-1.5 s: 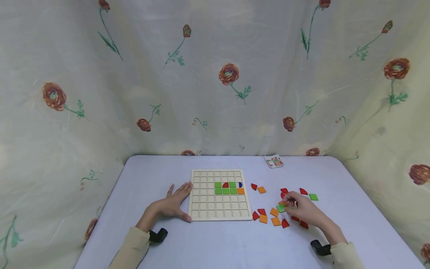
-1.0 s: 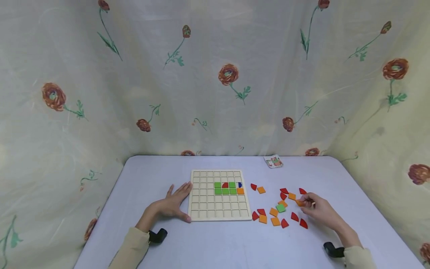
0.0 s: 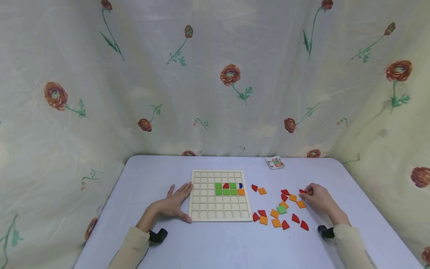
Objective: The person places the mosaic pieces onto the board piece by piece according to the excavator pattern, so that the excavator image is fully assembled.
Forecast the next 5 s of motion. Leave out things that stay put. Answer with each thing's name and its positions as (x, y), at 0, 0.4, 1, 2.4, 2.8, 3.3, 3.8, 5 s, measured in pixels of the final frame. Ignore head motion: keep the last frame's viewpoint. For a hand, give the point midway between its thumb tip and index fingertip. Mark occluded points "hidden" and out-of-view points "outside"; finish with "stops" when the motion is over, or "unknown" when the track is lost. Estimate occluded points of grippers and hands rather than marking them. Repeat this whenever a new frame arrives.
red quarter-circle tile: (302, 191) (300, 193) (283, 188) (219, 199) stops
orange square tile: (302, 204) (302, 204) (302, 204) (302, 204) (302, 204) (302, 204) (297, 201) (243, 195)
right hand: (301, 191) (299, 189) (283, 185) (223, 196) (224, 195) (251, 189) (292, 197) (245, 192)

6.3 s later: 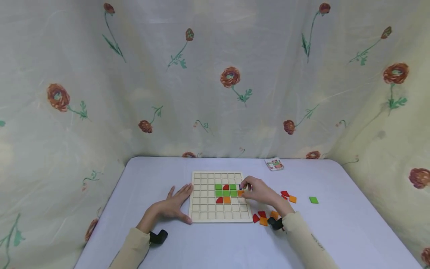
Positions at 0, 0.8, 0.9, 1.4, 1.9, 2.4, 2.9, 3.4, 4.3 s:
orange square tile: (262, 192) (262, 193) (262, 194) (243, 196) (234, 200) stops
right hand: (244, 188) (263, 190) (263, 190) (247, 193) (238, 196) (240, 194) (255, 185) (257, 188) (260, 188)

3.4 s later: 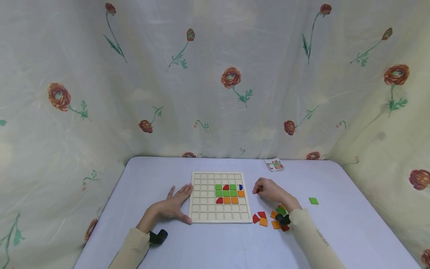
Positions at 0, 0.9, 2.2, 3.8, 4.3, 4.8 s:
red quarter-circle tile: (257, 191) (259, 192) (242, 201) stops
red quarter-circle tile: (256, 219) (256, 219) (256, 219) (259, 202) stops
right hand: (257, 189) (260, 188) (245, 197) (261, 200) (262, 192) (261, 197)

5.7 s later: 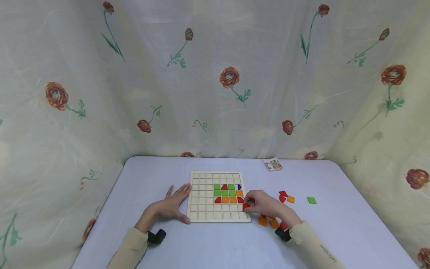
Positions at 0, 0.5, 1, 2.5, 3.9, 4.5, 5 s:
orange square tile: (263, 221) (263, 221) (263, 221) (240, 209) (234, 207) stops
right hand: (247, 203) (244, 202) (245, 202) (242, 205) (255, 206) (275, 218) (273, 219)

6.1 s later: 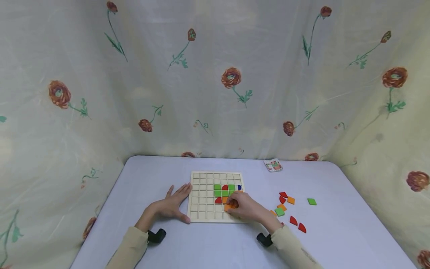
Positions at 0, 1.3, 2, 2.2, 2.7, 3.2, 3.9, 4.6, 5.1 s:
red quarter-circle tile: (263, 213) (263, 213) (263, 210) (261, 208) (260, 206) (228, 206) (218, 207) stops
right hand: (231, 204) (253, 199) (262, 206) (262, 204) (260, 203) (232, 202) (223, 203) (222, 203) (244, 195)

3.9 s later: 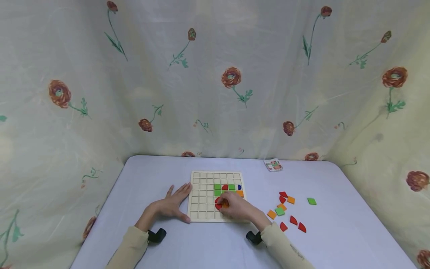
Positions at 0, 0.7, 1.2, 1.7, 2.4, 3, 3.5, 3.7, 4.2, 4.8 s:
red quarter-circle tile: (282, 200) (282, 200) (282, 200) (282, 199) (278, 199) (263, 193) (228, 181) (221, 180) (218, 181) (217, 181)
right hand: (223, 203) (222, 202) (244, 194) (281, 195) (279, 195) (265, 189) (232, 178) (225, 177) (221, 178) (222, 177)

